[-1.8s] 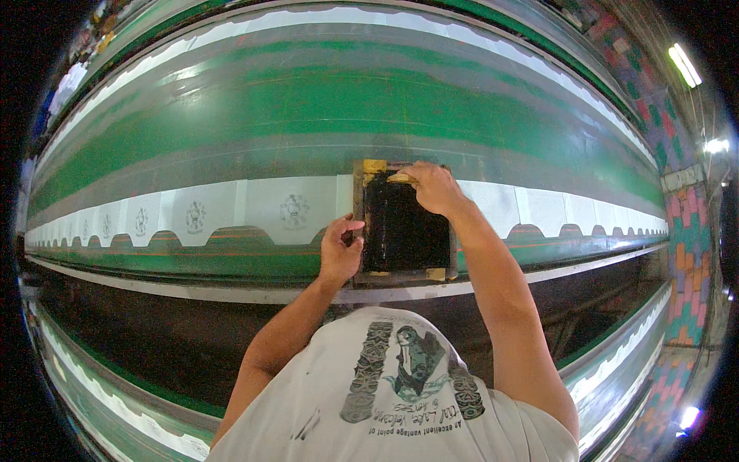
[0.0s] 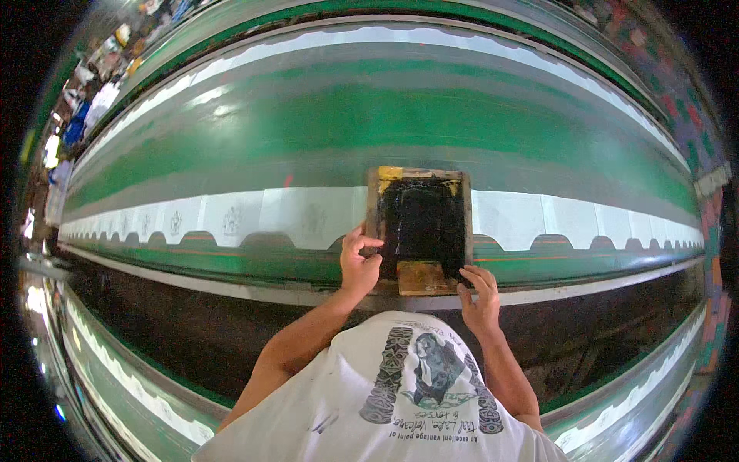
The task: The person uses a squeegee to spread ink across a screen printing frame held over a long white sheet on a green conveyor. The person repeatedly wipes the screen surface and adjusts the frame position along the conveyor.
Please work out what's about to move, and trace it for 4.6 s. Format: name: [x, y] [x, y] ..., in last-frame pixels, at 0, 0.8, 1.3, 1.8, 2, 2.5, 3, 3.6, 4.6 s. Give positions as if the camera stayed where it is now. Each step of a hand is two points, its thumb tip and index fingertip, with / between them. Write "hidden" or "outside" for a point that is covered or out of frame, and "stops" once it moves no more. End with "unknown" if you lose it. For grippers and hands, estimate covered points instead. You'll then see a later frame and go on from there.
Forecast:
wooden screen printing frame: [420, 231] [418, 226] [420, 227] [420, 227] [421, 227] [419, 226] [478, 227] [507, 229] [509, 229]
small wooden squeegee: [421, 277] [422, 242] [422, 186] [420, 241] [421, 260] [419, 272] [480, 272] [514, 270] [513, 203]
left hand: [375, 255]/[379, 244] [370, 242]/[372, 225] [373, 246]/[376, 220] [375, 244]/[375, 219] [378, 243]/[376, 220] [376, 251]/[380, 230] [436, 249]/[441, 238] [471, 253]/[476, 241] [474, 253]/[478, 243]
right hand: [462, 287]/[462, 270] [428, 245]/[414, 242] [431, 191]/[417, 180] [430, 247]/[412, 235] [430, 269]/[413, 253] [438, 283]/[438, 263] [512, 280]/[516, 266] [521, 285]/[517, 270] [524, 211]/[507, 200]

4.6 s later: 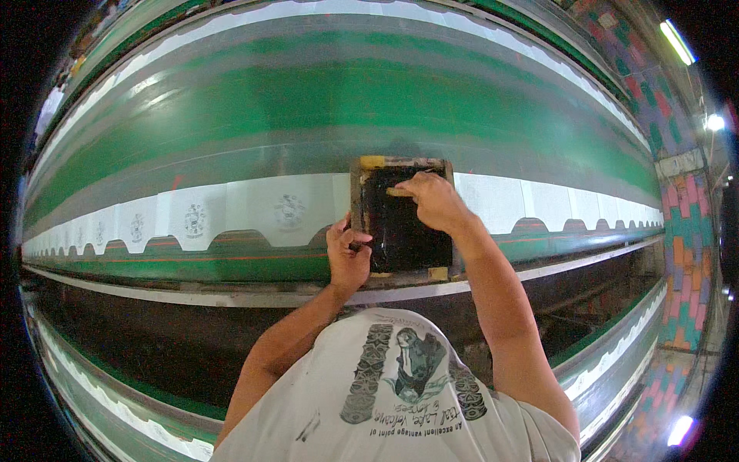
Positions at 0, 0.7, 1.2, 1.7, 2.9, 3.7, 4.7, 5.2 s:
wooden screen printing frame: [405, 219] [404, 220] [473, 218] [492, 217] [497, 212] [506, 218] [546, 217] [554, 217]
small wooden squeegee: [408, 191] [406, 267] [477, 262] [500, 258] [504, 232] [509, 256] [558, 250] [554, 198]
left hand: [364, 247]/[365, 237] [361, 248]/[363, 235] [431, 243]/[436, 234] [460, 243]/[465, 233] [465, 235]/[469, 227] [470, 240]/[475, 230] [522, 236]/[526, 226] [531, 231]/[531, 212]
right hand: [420, 199]/[398, 187] [416, 289]/[410, 266] [504, 262]/[516, 241] [503, 275]/[501, 255] [511, 237]/[498, 229] [533, 259]/[537, 246] [562, 259]/[559, 249] [561, 202]/[552, 197]

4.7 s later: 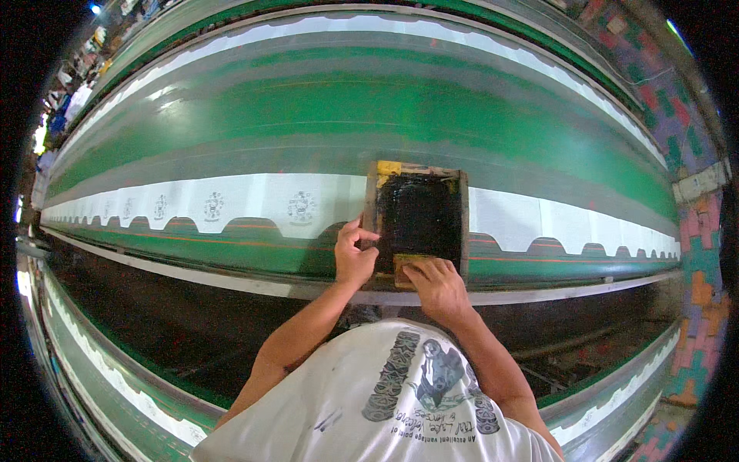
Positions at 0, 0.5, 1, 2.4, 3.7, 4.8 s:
wooden screen printing frame: [416, 225] [418, 225] [416, 224] [495, 231] [507, 231] [507, 234]
small wooden squeegee: [416, 271] [422, 198] [418, 226] [494, 273] [511, 192] [508, 273]
left hand: [370, 248]/[374, 236] [372, 241]/[371, 216] [369, 240]/[370, 219] [452, 248]/[458, 240] [467, 238]/[469, 227] [471, 249]/[474, 233]
right hand: [419, 285]/[409, 269] [429, 202]/[412, 196] [427, 235]/[406, 221] [524, 284]/[528, 269] [523, 200]/[506, 192] [517, 287]/[516, 269]

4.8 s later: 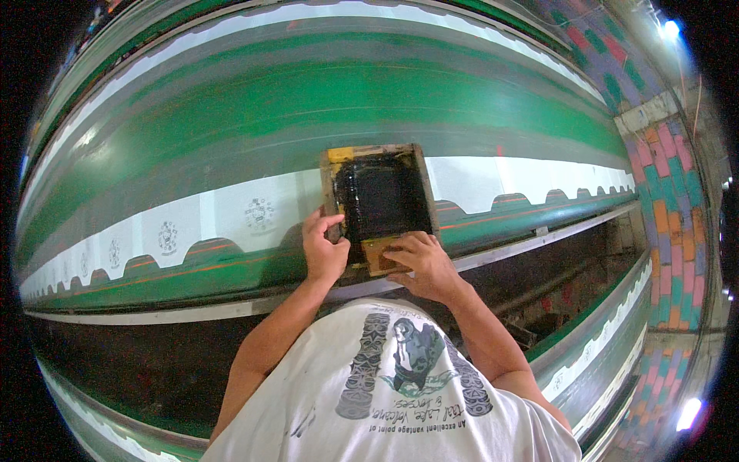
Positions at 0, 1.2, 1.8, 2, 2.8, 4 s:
wooden screen printing frame: [380, 210] [467, 195] [471, 194] [469, 195] [471, 198] [526, 190]
small wooden squeegee: [386, 255] [479, 235] [468, 165] [465, 160] [480, 236] [538, 222]
left hand: [340, 236]/[338, 218] [434, 223]/[437, 213] [433, 210]/[433, 201] [433, 211]/[432, 200] [437, 219]/[439, 204] [505, 211]/[508, 204]
right hand: [398, 270]/[390, 251] [493, 248]/[486, 232] [486, 171]/[472, 162] [484, 168]/[468, 156] [494, 248]/[485, 233] [547, 234]/[546, 220]

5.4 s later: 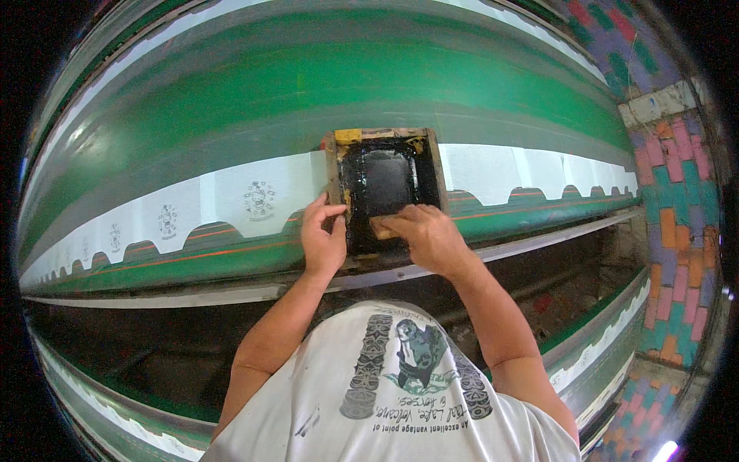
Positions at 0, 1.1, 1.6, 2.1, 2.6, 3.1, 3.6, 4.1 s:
wooden screen printing frame: [386, 199] [480, 186] [480, 186] [486, 187] [486, 185] [484, 187] [485, 189] [492, 187]
small wooden squeegee: [393, 226] [489, 229] [496, 227] [497, 200] [501, 198] [487, 149] [499, 213] [503, 226]
left hand: [341, 219]/[341, 208] [439, 212]/[443, 204] [445, 213]/[448, 204] [452, 205]/[450, 192] [455, 209]/[453, 191] [449, 212]/[450, 204] [453, 213]/[455, 203] [452, 212]/[455, 200]
right hand: [408, 232]/[385, 219] [516, 233]/[519, 219] [505, 244]/[502, 225] [512, 204]/[500, 202] [517, 194]/[507, 194] [500, 154]/[488, 144] [510, 222]/[495, 209] [522, 231]/[525, 215]

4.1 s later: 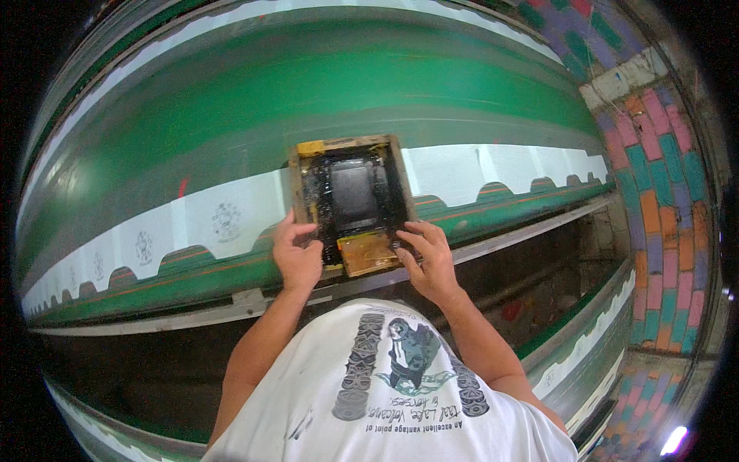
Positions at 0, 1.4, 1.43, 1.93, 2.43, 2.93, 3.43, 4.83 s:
wooden screen printing frame: [352, 206] [449, 188] [449, 188] [453, 185] [450, 186] [451, 180] [452, 187] [510, 176]
small wooden squeegee: [367, 252] [473, 216] [473, 210] [455, 166] [448, 152] [465, 211] [466, 228] [525, 209]
left hand: [312, 241]/[310, 227] [419, 219]/[419, 213] [420, 219]/[420, 213] [422, 216]/[423, 211] [424, 218]/[427, 212] [426, 217]/[429, 203] [424, 216]/[423, 195] [488, 202]/[491, 194]
right hand: [398, 254]/[399, 234] [486, 215]/[474, 208] [486, 210]/[475, 203] [470, 167]/[458, 161] [462, 154]/[446, 142] [480, 217]/[462, 206] [473, 245]/[467, 225] [533, 218]/[528, 207]

